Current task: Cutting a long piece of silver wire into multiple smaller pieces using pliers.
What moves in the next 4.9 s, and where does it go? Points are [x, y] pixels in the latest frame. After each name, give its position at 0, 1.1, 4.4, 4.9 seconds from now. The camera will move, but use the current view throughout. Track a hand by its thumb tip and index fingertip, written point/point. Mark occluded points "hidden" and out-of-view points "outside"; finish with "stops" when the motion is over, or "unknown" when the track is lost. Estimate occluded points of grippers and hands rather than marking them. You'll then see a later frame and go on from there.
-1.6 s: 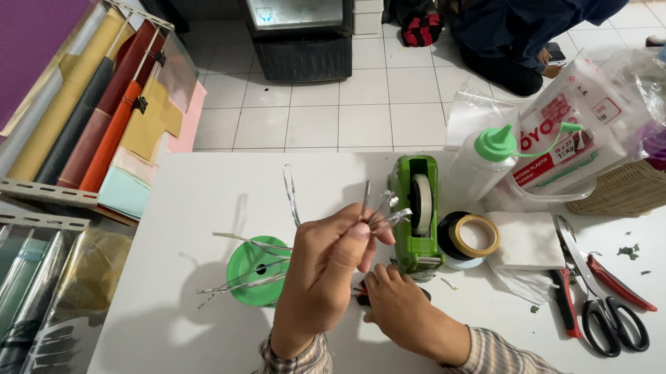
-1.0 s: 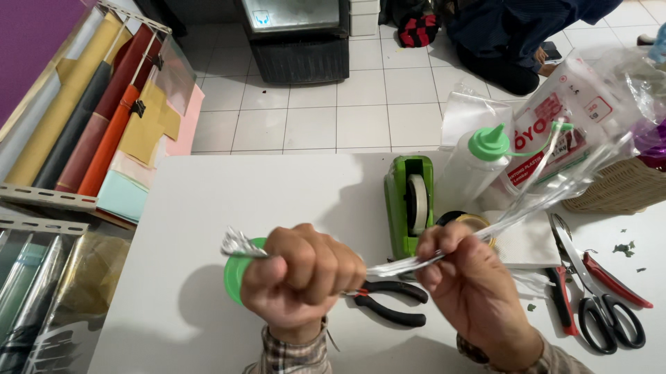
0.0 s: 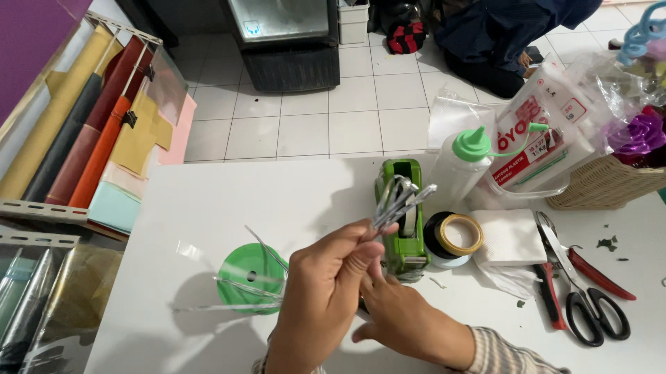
bundle of silver wire: [359, 237] [339, 249] [281, 291] [290, 289]
black and orange cutting pliers: [366, 303] [445, 305] hidden [436, 325]
left hand: [375, 250]/[391, 240] [357, 252]/[377, 263] [333, 307]/[375, 277] [339, 306]/[368, 268]
right hand: [360, 344]/[360, 283] [447, 344]/[419, 322] unknown

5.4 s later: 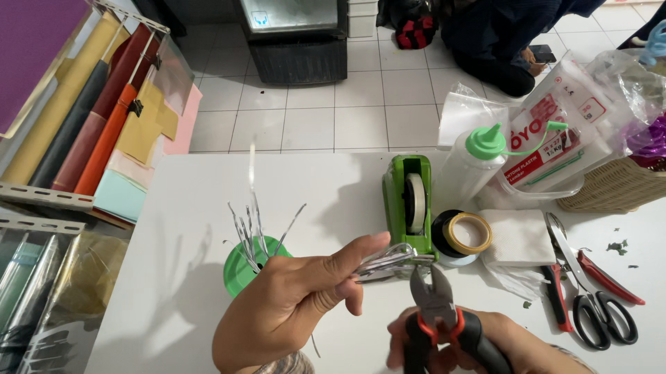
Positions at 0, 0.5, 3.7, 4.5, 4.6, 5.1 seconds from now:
bundle of silver wire: [317, 275] [318, 284] [311, 292] [312, 286] [311, 282] [219, 193]
black and orange cutting pliers: [442, 324] [439, 318] [439, 326] [452, 322] [450, 326] [363, 280]
left hand: [349, 289]/[379, 245] [352, 304]/[391, 265] [356, 312]/[392, 280] [345, 293]/[373, 242] [335, 282]/[366, 233] [226, 205]/[239, 206]
right hand: outside/[394, 351] outside/[401, 328] outside/[396, 338] outside/[419, 341] outside/[418, 347] [387, 311]/[376, 280]

